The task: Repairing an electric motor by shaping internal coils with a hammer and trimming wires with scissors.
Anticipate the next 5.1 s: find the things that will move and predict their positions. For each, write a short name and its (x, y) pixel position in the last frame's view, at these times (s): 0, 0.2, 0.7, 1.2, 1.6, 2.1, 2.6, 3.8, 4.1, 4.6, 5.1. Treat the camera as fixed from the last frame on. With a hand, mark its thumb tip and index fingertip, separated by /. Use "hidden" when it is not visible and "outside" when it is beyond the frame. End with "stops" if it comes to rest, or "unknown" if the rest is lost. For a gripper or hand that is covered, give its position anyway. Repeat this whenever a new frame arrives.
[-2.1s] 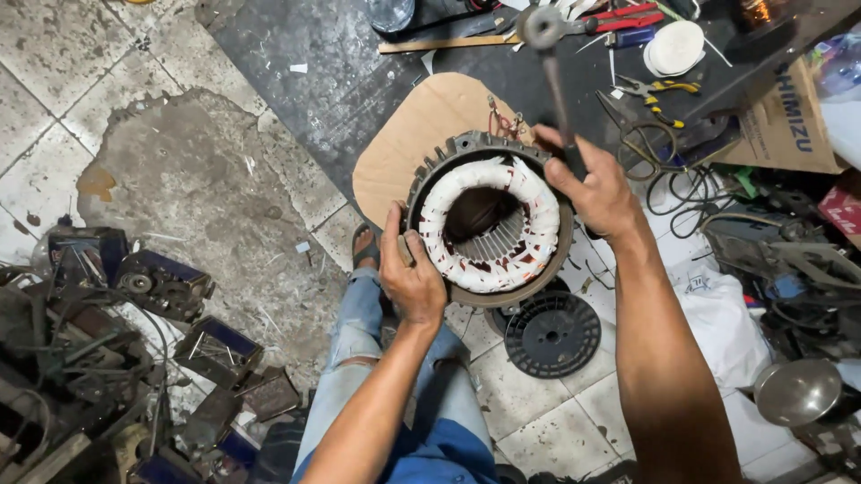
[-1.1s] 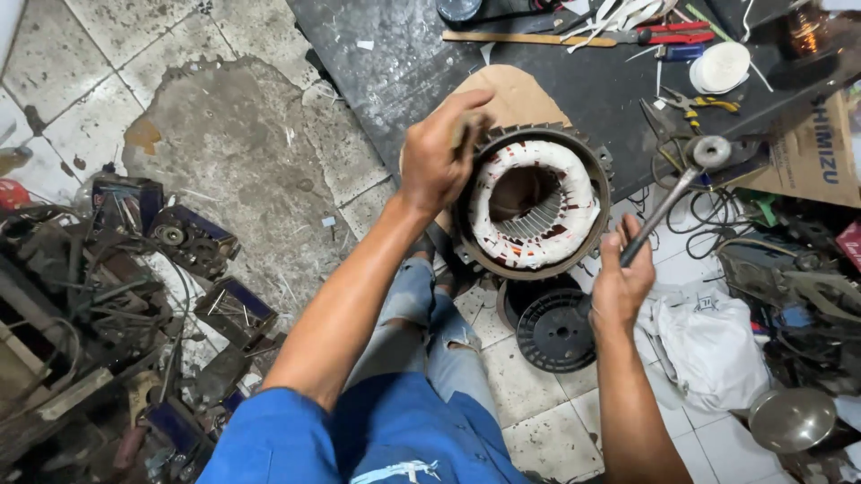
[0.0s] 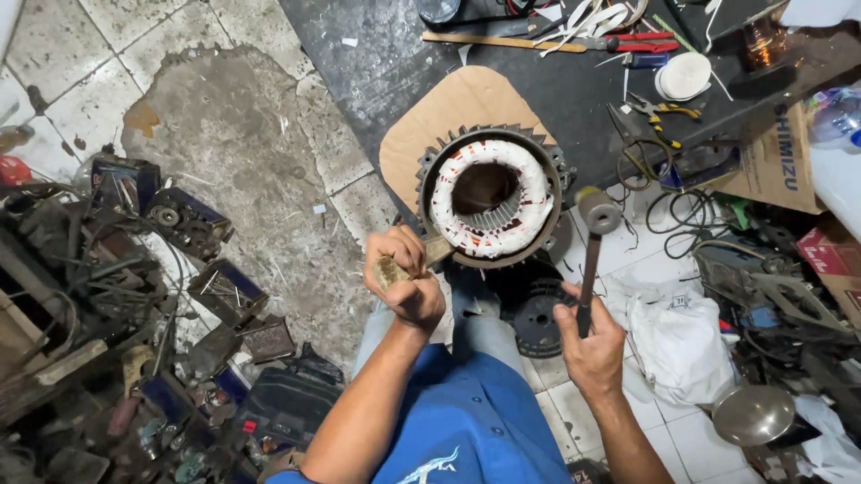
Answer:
small mallet with yellow tip: (592, 262) (570, 249) (604, 206) (543, 220) (510, 232) (521, 219) (507, 221) (527, 235) (524, 227) (527, 217) (552, 227)
flat wooden stick: (409, 263) (434, 255) (456, 237) (472, 225) (471, 223) (473, 224) (488, 207) (485, 240) (488, 235) (480, 248) (467, 280)
left hand: (395, 304)/(409, 268) (413, 310)/(433, 257) (445, 255)/(460, 245) (475, 231)/(479, 235) (474, 228)/(480, 235) (465, 242)/(477, 242) (475, 225)/(478, 225) (494, 263)/(486, 257) (490, 259)/(485, 255) (478, 259)/(477, 259) (466, 326)/(470, 290)
right hand: (560, 307)/(564, 287) (565, 300)/(565, 275) (577, 269)/(585, 230) (549, 279)/(556, 240) (522, 283)/(523, 242) (532, 279)/(535, 234) (521, 280)/(520, 238) (554, 288)/(548, 249) (546, 288)/(543, 245) (532, 281)/(538, 236) (563, 289)/(568, 243)

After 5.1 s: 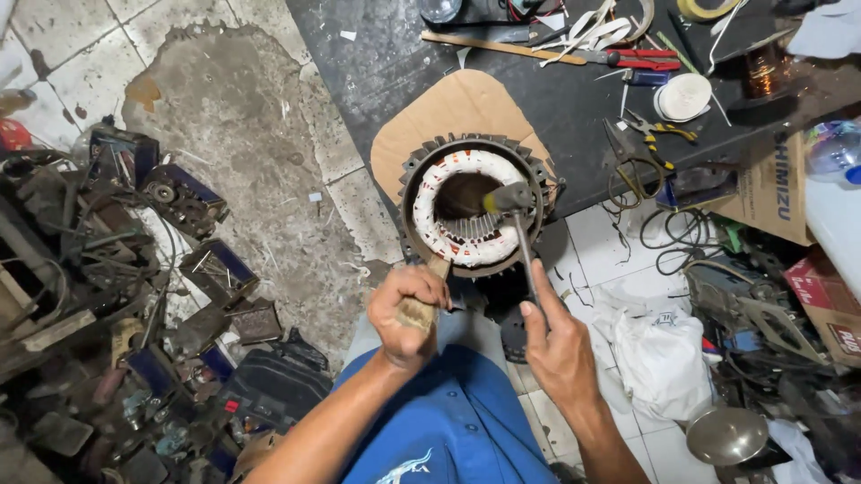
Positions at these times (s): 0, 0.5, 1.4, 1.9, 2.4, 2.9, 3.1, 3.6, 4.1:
small mallet with yellow tip: (523, 245) (520, 281) (507, 210) (502, 238) (522, 236) (506, 236) (515, 238) (508, 216) (476, 169)
flat wooden stick: (424, 296) (428, 304) (429, 276) (429, 278) (467, 316) (458, 265) (455, 269) (522, 297) (484, 292)
left hand: (415, 343)/(430, 303) (420, 333)/(456, 313) (415, 305)/(453, 282) (419, 291)/(451, 281) (464, 347)/(492, 316) (437, 299)/(475, 275) (435, 292)/(475, 269) (593, 371)/(552, 331) (555, 333)/(514, 308)
right hand: (528, 307)/(538, 262) (518, 344)/(535, 298) (541, 276)/(534, 232) (536, 299)/(524, 250) (553, 299)/(545, 250) (566, 280)/(537, 245) (570, 281)/(544, 253) (562, 266)/(537, 221) (546, 224)/(514, 182)

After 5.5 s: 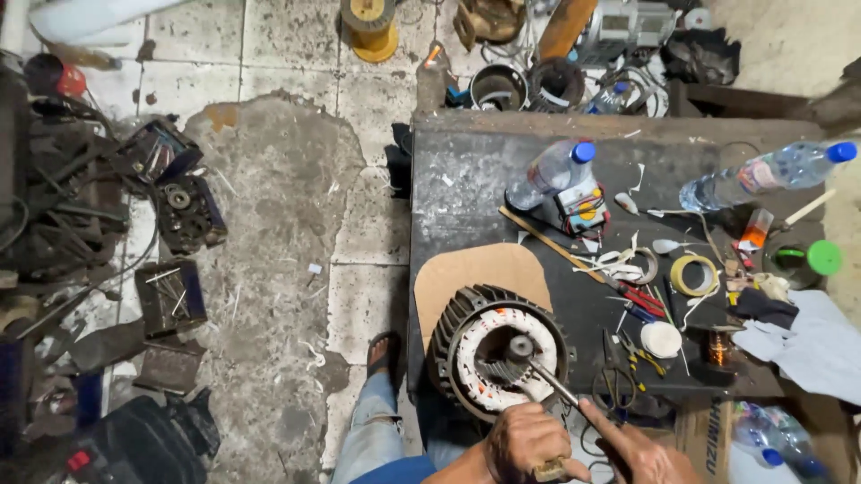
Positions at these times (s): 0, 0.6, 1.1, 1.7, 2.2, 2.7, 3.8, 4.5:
small mallet with yellow tip: (553, 382) (566, 364) (562, 357) (554, 374) (546, 382) (542, 383) (603, 372) (568, 315)
flat wooden stick: (542, 444) (542, 437) (573, 448) (552, 431) (554, 436) (557, 443) (437, 432) (488, 412)
left hand: (590, 476)/(558, 454) outside outside outside/(582, 454) outside/(583, 457) outside/(587, 466) (468, 435)/(455, 417) outside
right hand: (603, 453)/(585, 397) (622, 439)/(599, 380) (614, 427)/(595, 374) (647, 418)/(584, 376) (640, 419)/(576, 379) (638, 422)/(576, 386) (609, 429)/(621, 402) (596, 340)/(597, 330)

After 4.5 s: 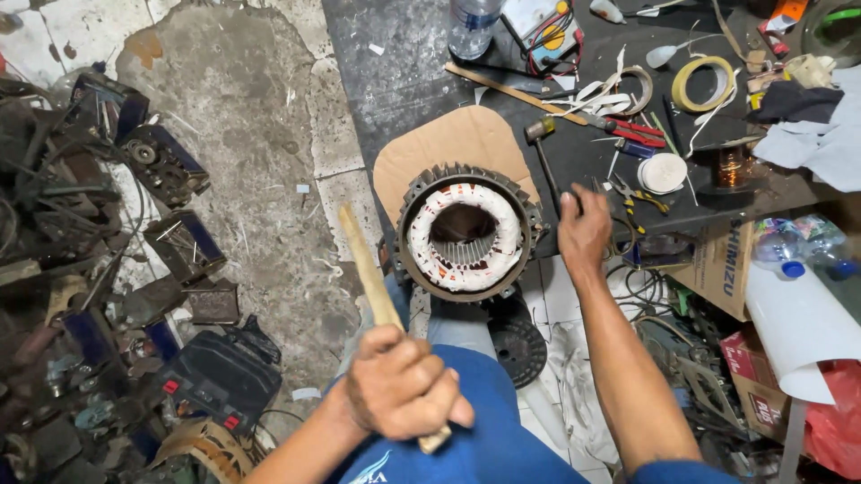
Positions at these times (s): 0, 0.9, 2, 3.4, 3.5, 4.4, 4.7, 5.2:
flat wooden stick: (381, 307) (541, 261) (567, 287) (554, 313) (557, 287) (526, 305) (506, 293) (370, 257)
left hand: (476, 410)/(452, 390) (459, 217)/(430, 168) (419, 187)/(426, 172) (401, 230)/(390, 205) (403, 229)/(396, 205) (412, 236)/(401, 205) (413, 278)/(410, 257) (403, 241)/(381, 240)
right hand: (570, 197)/(573, 185) (547, 283)/(541, 254) (557, 281)/(564, 265) (548, 320)/(535, 315) (546, 298)/(531, 294) (491, 309)/(497, 311) (518, 349)/(521, 306) (567, 208)/(571, 203)

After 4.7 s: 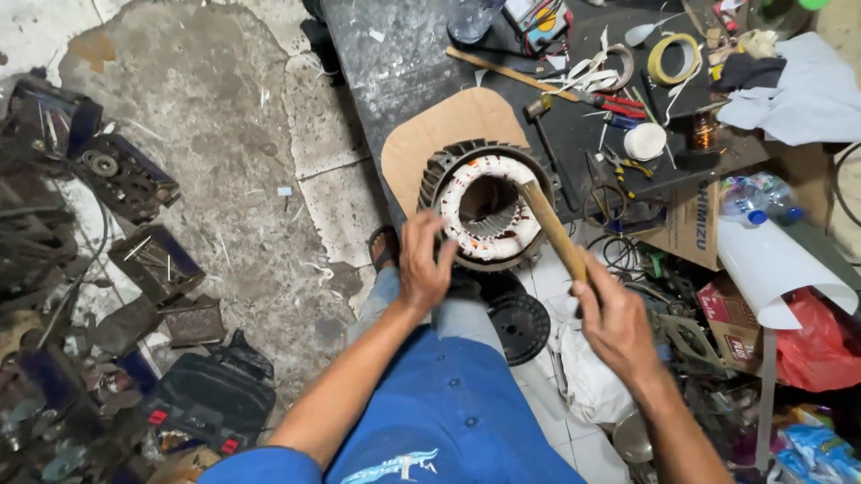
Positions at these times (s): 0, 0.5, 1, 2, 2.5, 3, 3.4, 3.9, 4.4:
small mallet with yellow tip: (550, 152) (550, 143) (555, 131) (542, 203) (530, 194) (531, 182) (537, 183) (565, 104) (541, 119)
flat wooden stick: (558, 239) (400, 234) (422, 205) (439, 179) (441, 177) (441, 183) (437, 181) (432, 188) (426, 195)
left hand: (457, 241)/(450, 222) (440, 208)/(414, 211) (461, 206)/(428, 200) (460, 210)/(430, 198) (462, 207)/(422, 188) (460, 212)/(432, 192) stops
right hand: (577, 289)/(574, 250) (575, 171)/(577, 167) (563, 146)/(573, 146) (599, 190)/(582, 193) (579, 176)/(571, 180) (585, 176)/(573, 170) (588, 178)/(576, 173) (581, 128)/(592, 136) (559, 136)/(564, 122)

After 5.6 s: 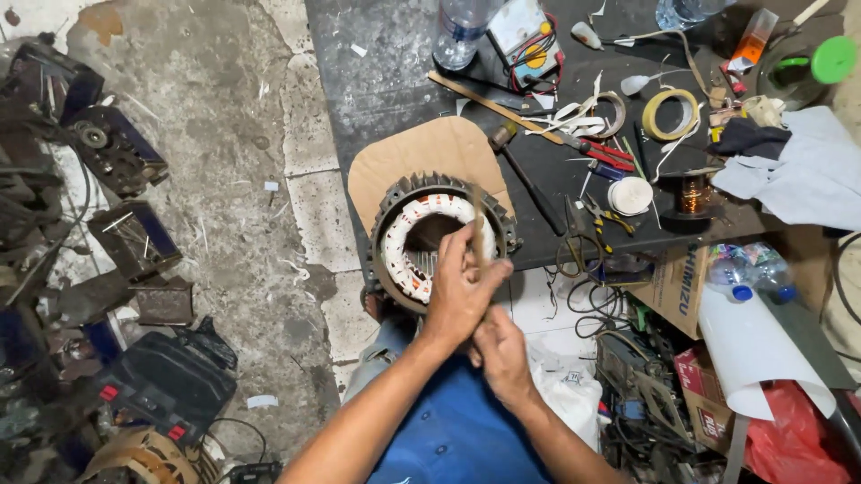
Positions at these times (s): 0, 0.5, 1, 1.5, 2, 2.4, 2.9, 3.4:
finned motor stator with white-wrapped coils: (439, 245) (450, 236) (448, 241) (444, 243) (428, 247) (387, 219) (371, 205) (347, 171)
flat wooden stick: (479, 255) (556, 182) (567, 187) stops
left hand: (508, 261)/(480, 223) (435, 223)/(388, 183) (427, 231)/(390, 178) (412, 235)/(388, 181) (381, 219)/(370, 167) (356, 195)/(354, 148) (355, 200)/(357, 156) (327, 156)/(320, 128)
right hand: (476, 324)/(474, 332) (554, 215)/(582, 198) (519, 218)/(509, 230) (512, 215)/(497, 234) (507, 233)/(497, 247) (482, 206)/(488, 203) (361, 222)/(362, 210) (324, 191)/(344, 200)

